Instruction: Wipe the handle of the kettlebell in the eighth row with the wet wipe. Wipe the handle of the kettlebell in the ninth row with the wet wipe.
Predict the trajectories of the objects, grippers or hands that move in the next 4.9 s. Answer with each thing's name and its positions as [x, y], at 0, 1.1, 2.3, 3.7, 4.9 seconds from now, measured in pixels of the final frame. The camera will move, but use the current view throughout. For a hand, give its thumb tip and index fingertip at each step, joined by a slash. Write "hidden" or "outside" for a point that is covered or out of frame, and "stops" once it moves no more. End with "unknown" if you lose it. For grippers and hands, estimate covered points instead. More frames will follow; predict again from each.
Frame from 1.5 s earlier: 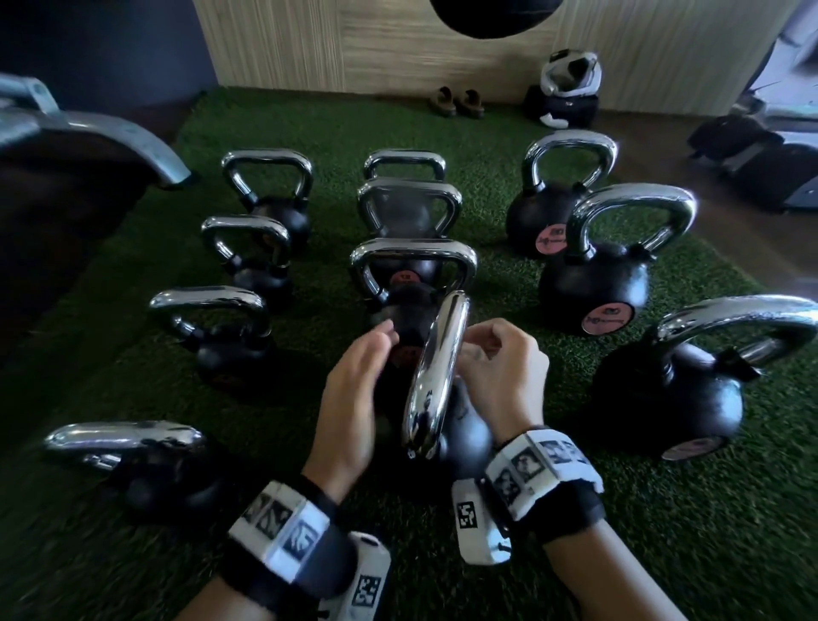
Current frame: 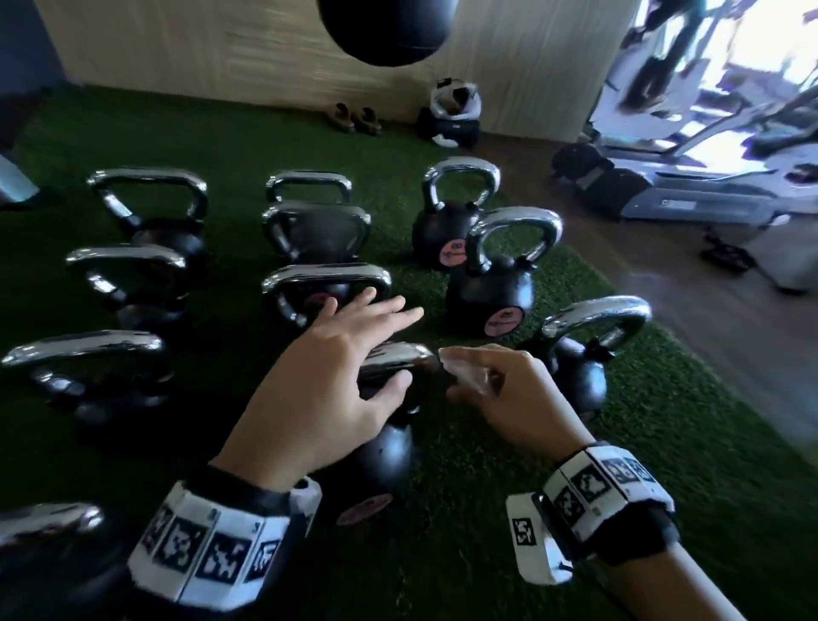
white wet wipe: [468, 374] [685, 291] [637, 324] [606, 282] [532, 314]
black kettlebell with chrome handle: [364, 442] [345, 432] stops
left hand: [411, 378]/[422, 306] [545, 342]/[523, 360] [542, 345]/[530, 355] [597, 284]/[597, 259] [538, 318]/[529, 302]
right hand: [444, 393]/[439, 351] [681, 305]/[670, 273] [646, 341]/[638, 316] [598, 369]/[614, 360] [592, 357]/[585, 343]

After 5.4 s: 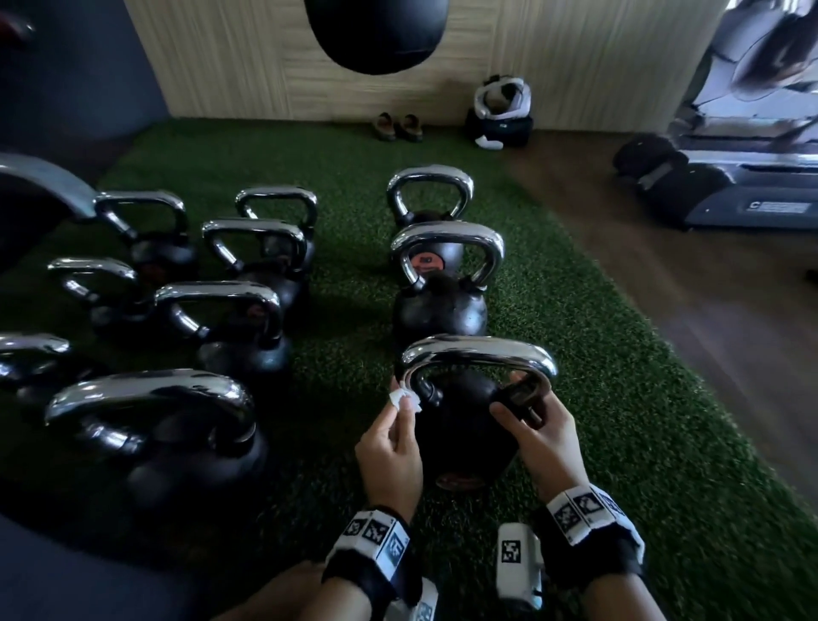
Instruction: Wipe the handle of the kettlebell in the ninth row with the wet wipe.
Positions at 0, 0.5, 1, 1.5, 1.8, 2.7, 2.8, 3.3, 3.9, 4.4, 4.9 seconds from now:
white wet wipe: [404, 398] [416, 363] [445, 353] [442, 328] [457, 321] [479, 448] [470, 446] [456, 340] [543, 336] [550, 369] [497, 359]
black kettlebell with chrome handle: [469, 410] [472, 407] [467, 403] [466, 403] [468, 402] [464, 395] [462, 395] [463, 415] [467, 402] [469, 400] [460, 395]
left hand: [406, 401]/[406, 389] [424, 366]/[416, 359] [435, 358]/[441, 368] [442, 317]/[440, 308] [453, 322]/[448, 307] [481, 452]/[472, 441] [477, 457]/[472, 452] [447, 338]/[440, 331] [472, 458]/[452, 360] [496, 451]/[455, 373] [469, 463]/[471, 369]
right hand: [496, 411]/[507, 385] [512, 455]/[512, 428] [487, 426]/[485, 385] [483, 419]/[485, 382] [483, 421]/[485, 385] [481, 416]/[482, 389] [479, 415]/[481, 388] [480, 366]/[483, 333] [539, 348]/[547, 338] [547, 374]/[556, 369] [501, 357]/[503, 353]

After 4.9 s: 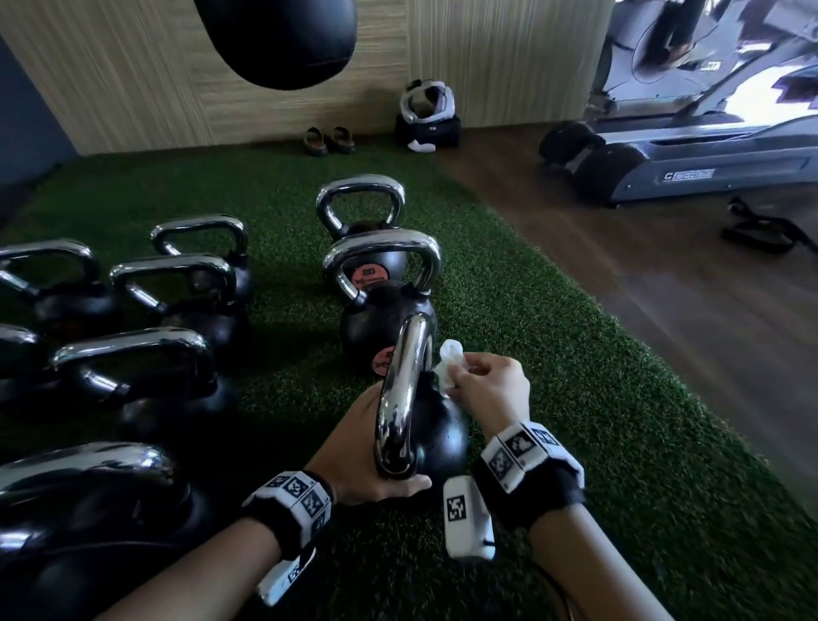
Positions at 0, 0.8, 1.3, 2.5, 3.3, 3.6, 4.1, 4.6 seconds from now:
white wet wipe: [449, 364] [425, 311] [401, 370] hidden hidden [424, 350] [394, 361] [453, 315]
left hand: [433, 480]/[420, 380] [429, 477]/[409, 384] [433, 474]/[409, 379] [434, 472]/[414, 385] [430, 469]/[406, 383] [429, 469]/[399, 381] [437, 472]/[398, 381] [405, 481]/[375, 351]
right hand: [452, 361]/[454, 356] [437, 322]/[436, 311] [412, 381]/[412, 367] [419, 440]/[404, 429] [414, 390]/[401, 373] [394, 373]/[421, 359] [424, 350]/[427, 350] [455, 312]/[460, 303]

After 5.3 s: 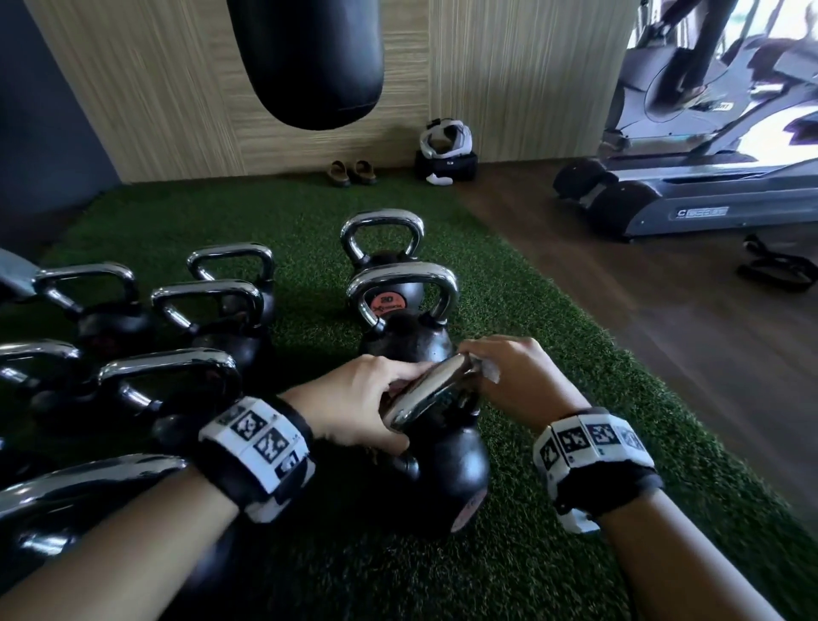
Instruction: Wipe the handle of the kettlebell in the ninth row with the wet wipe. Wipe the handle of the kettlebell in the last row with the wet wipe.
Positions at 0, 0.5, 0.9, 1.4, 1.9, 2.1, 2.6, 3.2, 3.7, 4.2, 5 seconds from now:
white wet wipe: [487, 369] [501, 379] [464, 265] [418, 241] [406, 267] [428, 268] [452, 277] [455, 327] [457, 242] [424, 245] [375, 275]
black kettlebell with chrome handle: [404, 323] [404, 323] [404, 323] [401, 325] [402, 329] [403, 329] [404, 332] [406, 336] [402, 291] [402, 291] [410, 336]
left hand: [415, 451]/[443, 363] [391, 433]/[419, 346] [340, 322]/[329, 293] [404, 330]/[390, 317] [403, 326]/[390, 315] [402, 329]/[389, 311] [402, 327]/[386, 312] [404, 332]/[387, 312] [370, 223]/[374, 212] [422, 232]/[428, 228] [367, 273]/[371, 261]
right hand: [466, 373]/[453, 354] [489, 394]/[477, 373] [466, 277]/[449, 258] [417, 243]/[426, 235] [406, 261]/[403, 265] [432, 263]/[423, 256] [459, 277]/[450, 263] [455, 321]/[450, 315] [463, 247]/[465, 232] [431, 250]/[437, 226] [434, 329]/[435, 308]

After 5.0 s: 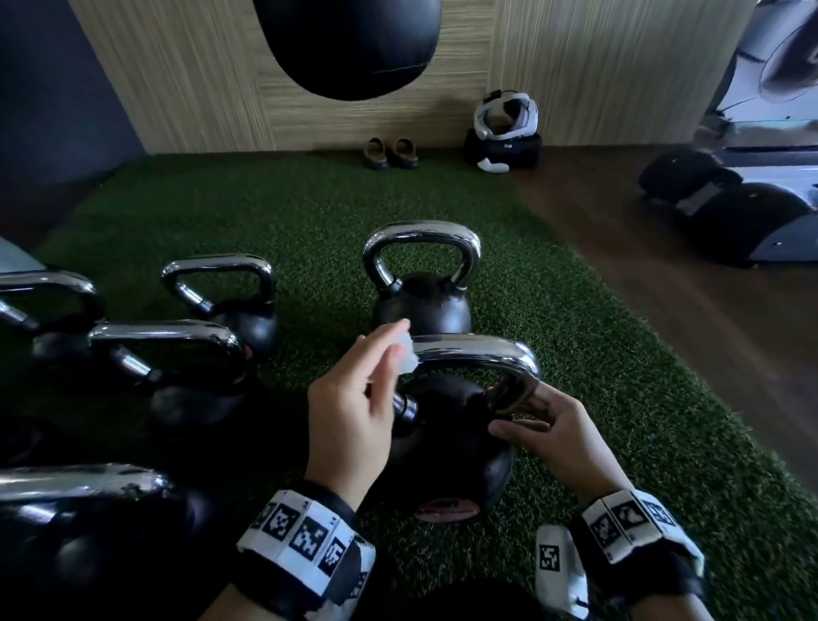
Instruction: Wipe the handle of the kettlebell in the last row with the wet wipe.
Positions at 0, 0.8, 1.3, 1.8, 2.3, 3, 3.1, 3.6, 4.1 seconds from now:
white wet wipe: [405, 353] [373, 412] [413, 343] [427, 354] [419, 327] [415, 426] [415, 442] [412, 414] [456, 320]
black kettlebell with chrome handle: [452, 429] [448, 426] [444, 413] [443, 411] [446, 411] [444, 411] [443, 410] [443, 410] [443, 418]
left hand: [392, 350]/[401, 326] [387, 413]/[390, 395] [422, 348]/[420, 340] [420, 351]/[425, 346] [419, 317]/[423, 303] [421, 424]/[418, 407] [422, 446]/[418, 426] [422, 422]/[417, 410] [461, 312]/[455, 299]
right hand: [493, 430]/[495, 390] [492, 432]/[492, 394] [499, 468]/[478, 444] [458, 442]/[454, 378] [466, 440]/[461, 381] [465, 441]/[458, 381] [465, 440]/[460, 382] [478, 431]/[468, 386] [475, 371]/[470, 297]

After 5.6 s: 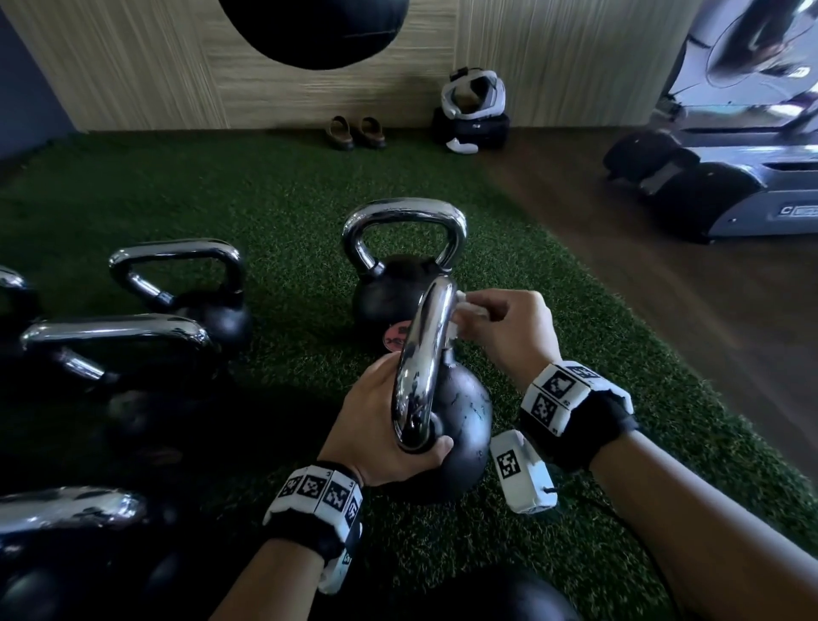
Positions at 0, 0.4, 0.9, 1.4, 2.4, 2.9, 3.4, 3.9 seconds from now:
white wet wipe: [455, 315] [458, 291] [444, 253] [416, 314] [420, 433] [419, 396] [455, 310] [431, 310]
black kettlebell with chrome handle: [428, 397] [429, 377] [423, 364] [415, 365] [423, 399] stops
left hand: [452, 443]/[438, 365] [448, 408]/[435, 344] [443, 382]/[425, 343] [433, 373]/[432, 345] [442, 438]/[423, 358] [437, 432]/[431, 358] [440, 432]/[416, 351] [442, 433]/[413, 354]
right hand: [453, 314]/[456, 301] [456, 289]/[453, 281] [445, 264]/[438, 242] [404, 336]/[412, 311] [414, 411]/[410, 411] [416, 401]/[408, 386] [435, 331]/[453, 321] [438, 310]/[459, 317]

